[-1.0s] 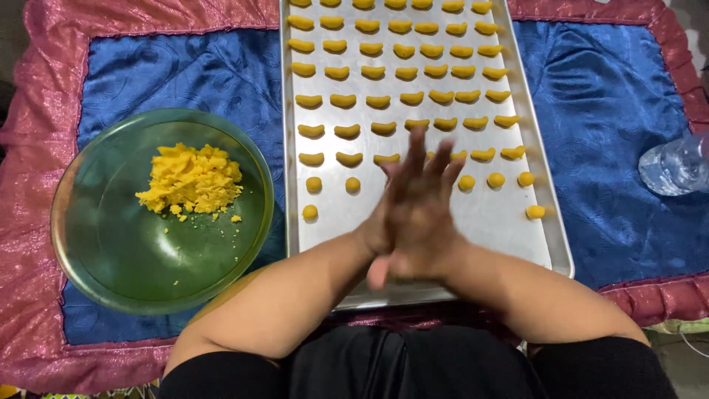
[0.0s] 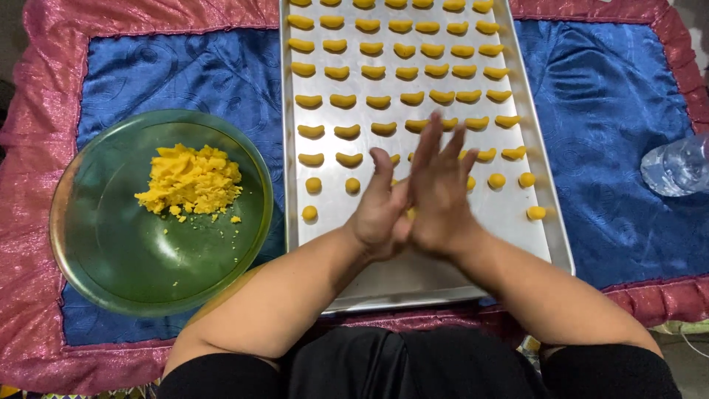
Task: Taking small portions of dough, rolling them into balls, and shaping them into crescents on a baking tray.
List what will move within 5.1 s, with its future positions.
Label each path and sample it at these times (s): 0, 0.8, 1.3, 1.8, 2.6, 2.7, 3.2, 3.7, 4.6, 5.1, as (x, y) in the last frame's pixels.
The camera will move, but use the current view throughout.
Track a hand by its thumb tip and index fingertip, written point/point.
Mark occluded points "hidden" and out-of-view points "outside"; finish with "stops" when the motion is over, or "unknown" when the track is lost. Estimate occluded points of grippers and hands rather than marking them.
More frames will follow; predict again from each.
left hand: (362, 148)/(446, 146) (365, 155)/(426, 168) (394, 155)/(424, 147) (358, 155)/(436, 147) (359, 152)/(438, 149) (361, 152)/(448, 143) (368, 158)/(456, 162) (376, 157)/(446, 175) (361, 160)/(450, 164) (361, 158)/(457, 167)
right hand: (375, 235)/(426, 133) (385, 225)/(390, 137) (354, 309)/(363, 183) (377, 266)/(386, 173) (372, 254)/(387, 168) (384, 197)/(431, 117) (406, 215)/(438, 108) (399, 213)/(410, 118) (376, 216)/(410, 124) (384, 253)/(399, 145)

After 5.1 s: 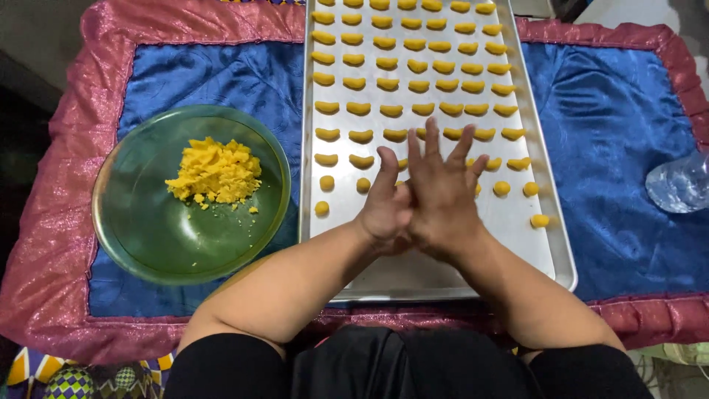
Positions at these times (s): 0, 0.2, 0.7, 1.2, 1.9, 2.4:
left hand: (373, 146)/(457, 159) (369, 160)/(456, 152) (369, 151)/(453, 167) (373, 144)/(445, 154) (379, 153)/(438, 154) (361, 153)/(435, 165)
right hand: (391, 230)/(406, 137) (384, 237)/(407, 146) (395, 217)/(410, 130) (383, 216)/(400, 137) (382, 246)/(392, 158) (452, 201)/(446, 113)

